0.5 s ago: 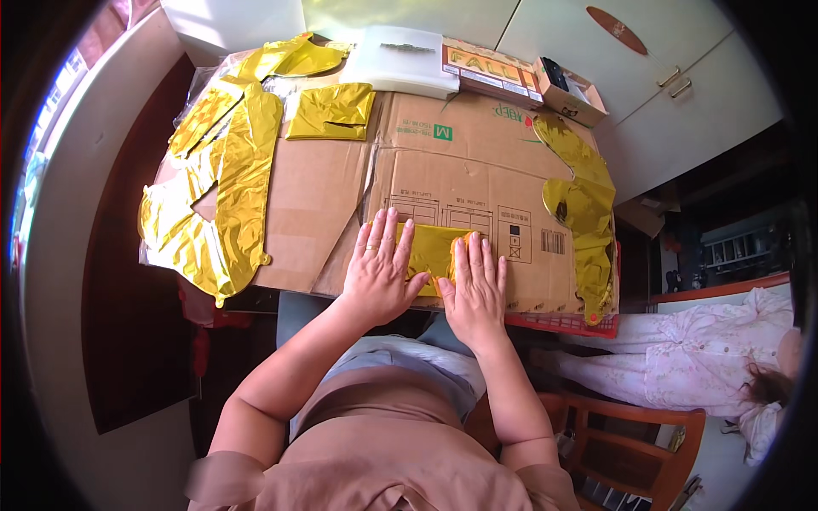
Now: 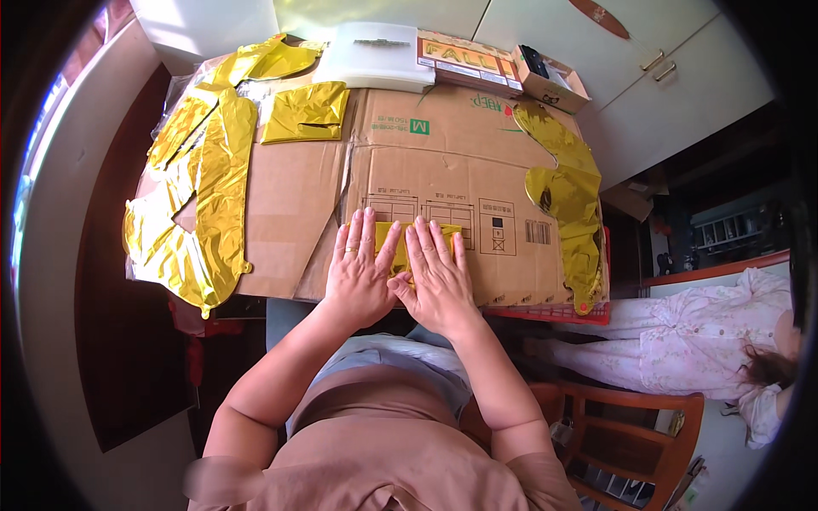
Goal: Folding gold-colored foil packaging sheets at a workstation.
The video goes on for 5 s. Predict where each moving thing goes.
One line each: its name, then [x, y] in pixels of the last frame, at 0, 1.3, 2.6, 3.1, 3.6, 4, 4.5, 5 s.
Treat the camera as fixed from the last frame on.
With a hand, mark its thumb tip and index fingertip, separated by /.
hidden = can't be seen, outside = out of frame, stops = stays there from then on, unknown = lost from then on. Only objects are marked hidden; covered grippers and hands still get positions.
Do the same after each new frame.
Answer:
left hand: [404, 271]/[395, 222] [348, 270]/[337, 216] [369, 325]/[375, 292] [370, 301]/[371, 289] [369, 300]/[375, 290] [366, 297]/[375, 289] [398, 288]/[389, 267] [415, 299]/[408, 234]
right hand: [390, 278]/[414, 225] [432, 306]/[444, 272] [430, 324]/[440, 295] [436, 309]/[445, 286] [434, 291]/[446, 261] [435, 276]/[447, 251] [435, 261]/[454, 238] [438, 261]/[454, 237]

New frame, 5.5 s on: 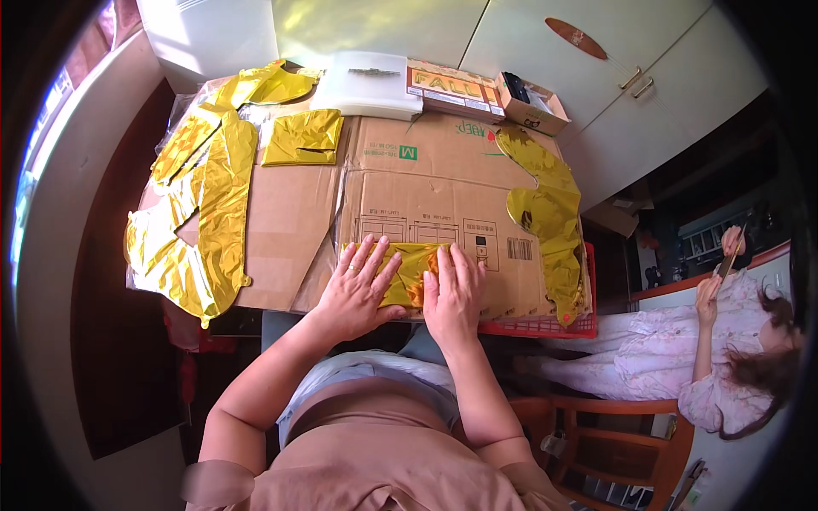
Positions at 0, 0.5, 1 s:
right hand: [425, 275]/[442, 249] [396, 287]/[419, 241] [418, 285]/[436, 242]

